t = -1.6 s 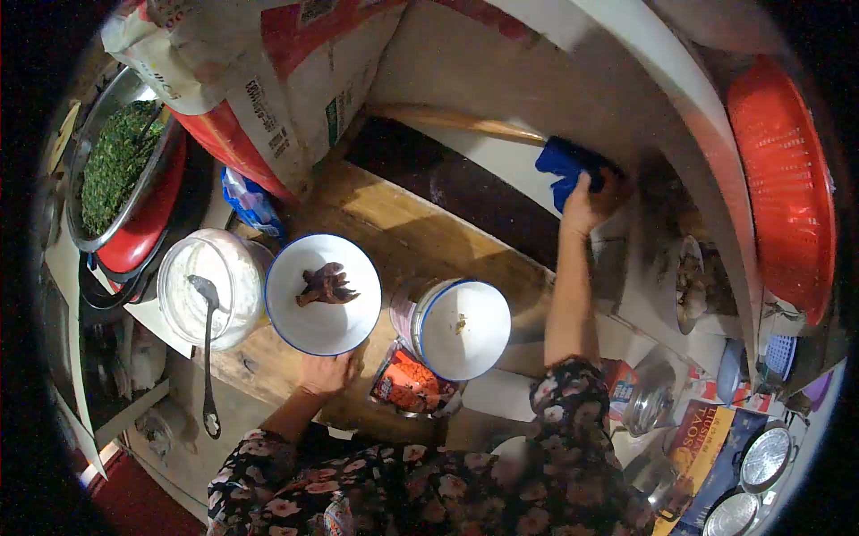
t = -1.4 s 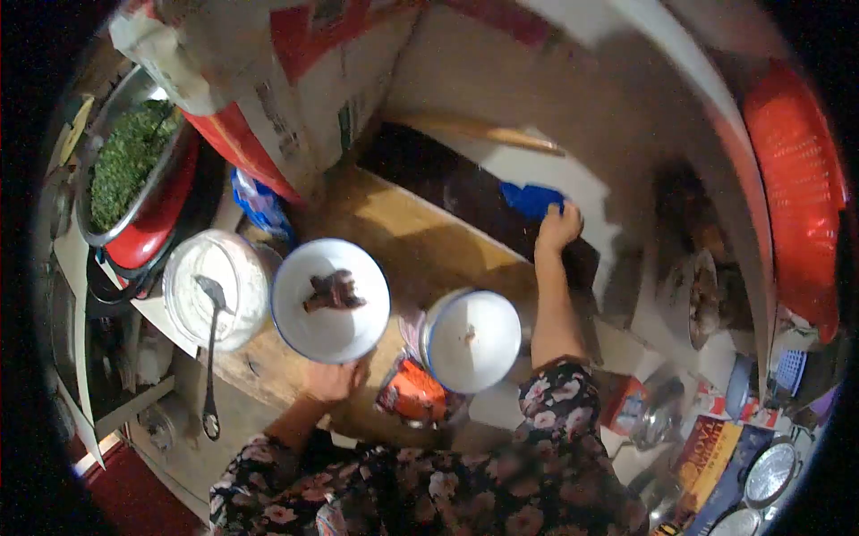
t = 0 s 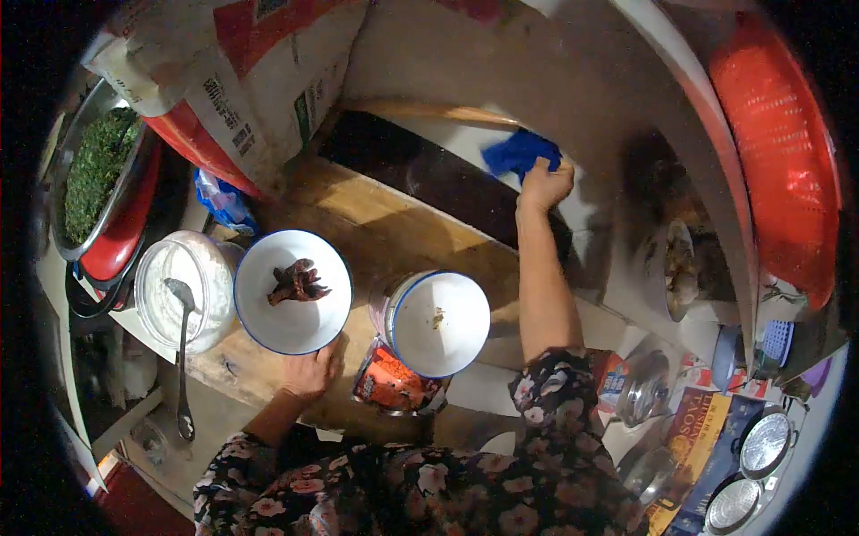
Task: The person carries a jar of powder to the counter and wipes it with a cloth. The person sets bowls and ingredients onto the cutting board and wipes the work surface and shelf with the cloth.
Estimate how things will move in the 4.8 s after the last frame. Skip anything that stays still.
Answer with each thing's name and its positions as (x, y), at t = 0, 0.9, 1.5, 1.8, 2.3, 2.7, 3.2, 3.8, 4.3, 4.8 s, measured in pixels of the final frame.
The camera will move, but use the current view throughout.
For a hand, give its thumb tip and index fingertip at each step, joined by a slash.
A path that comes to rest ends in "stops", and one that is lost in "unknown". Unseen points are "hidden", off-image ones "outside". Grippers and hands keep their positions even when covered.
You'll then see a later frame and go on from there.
blue cloth: (521, 154) (543, 124) (493, 138) (456, 60) (403, 44) (397, 79) (413, 137) (552, 140) (450, 92) (412, 66)
wooden rolling pin: (435, 111) (435, 111) (439, 111) (404, 71) (394, 50) (396, 50) (435, 109) (431, 111) (417, 110) (410, 109)
right hand: (546, 163)/(562, 163) (561, 120)/(587, 119) (494, 136)/(503, 120) (445, 63)/(455, 34) (387, 71)/(403, 26) (391, 109)/(378, 80) (443, 136)/(447, 129) (576, 136)/(589, 125) (473, 87)/(479, 76) (431, 65)/(439, 50)

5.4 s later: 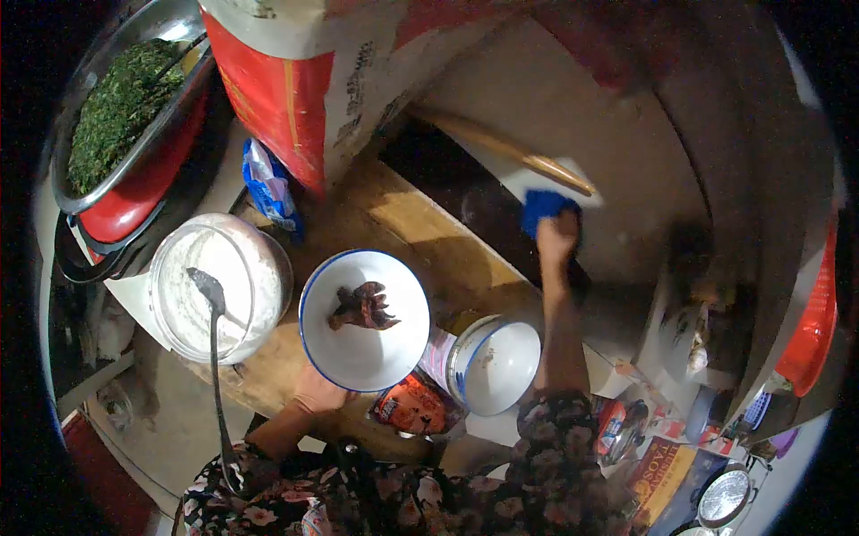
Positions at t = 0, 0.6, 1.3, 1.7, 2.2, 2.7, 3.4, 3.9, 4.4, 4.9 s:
blue cloth: (548, 212) (563, 227) (626, 258) (579, 263) (559, 255) (562, 286) (506, 256) (436, 184) (477, 227) (527, 240)
right hand: (546, 210)/(555, 206) (579, 222)/(584, 225) (606, 268)/(611, 272) (591, 268)/(602, 270) (547, 255)/(559, 248) (566, 292)/(570, 279) (524, 271)/(526, 250) (462, 199)/(447, 176) (495, 242)/(484, 220) (527, 259)/(527, 238)

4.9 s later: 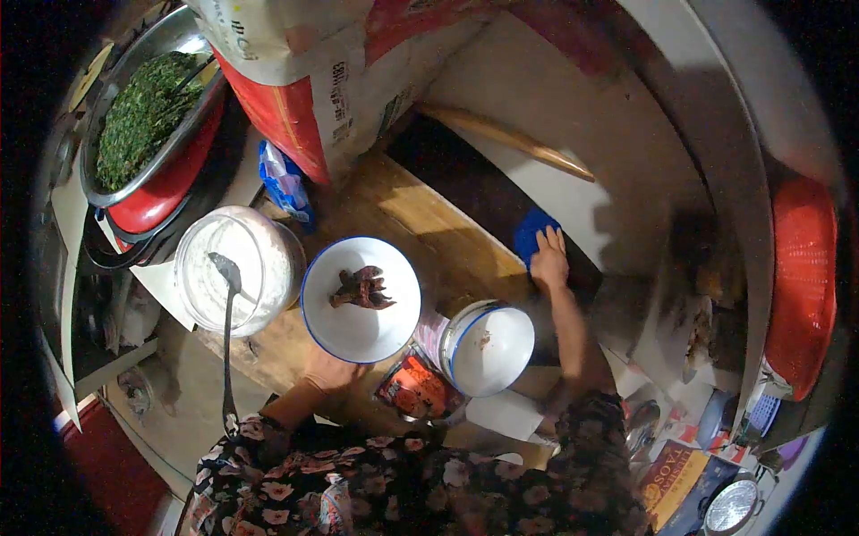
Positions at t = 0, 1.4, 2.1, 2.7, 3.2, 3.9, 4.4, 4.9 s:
blue cloth: (536, 233) (482, 219) (460, 204) (482, 231) (489, 240) (480, 239) (418, 162) (468, 220)
right hand: (535, 252)/(535, 231) (499, 235)/(490, 217) (484, 222)/(473, 202) (500, 243)/(488, 222) (503, 253)/(493, 235) (498, 250)/(491, 223) (433, 193)/(417, 170) (483, 224)/(466, 209)

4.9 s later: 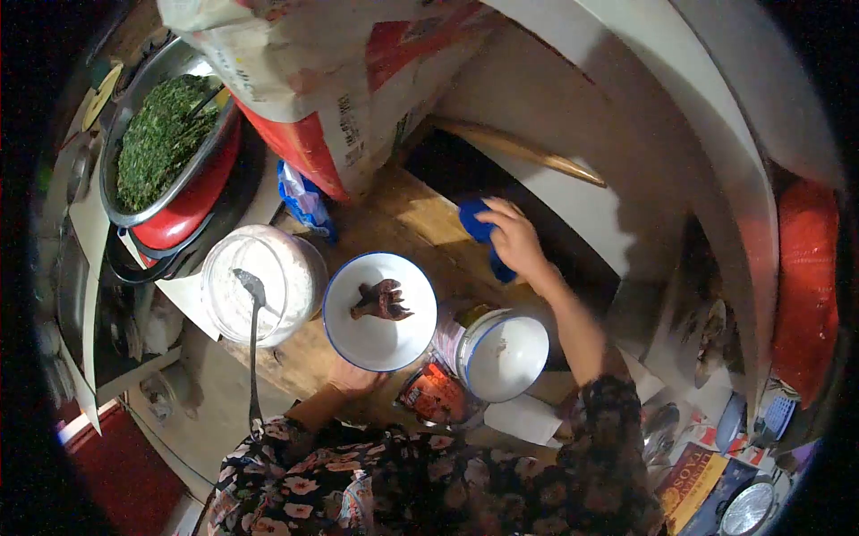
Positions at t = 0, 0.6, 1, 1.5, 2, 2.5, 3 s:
blue cloth: (483, 230) (513, 264) (541, 283) (526, 270) (575, 325) (538, 342) (581, 309)
right hand: (498, 233)/(481, 220) (520, 283)/(512, 265) (541, 294)/(543, 281) (529, 290)/(532, 278) (590, 326)/(595, 325) (550, 341)/(545, 329) (576, 322)/(597, 316)

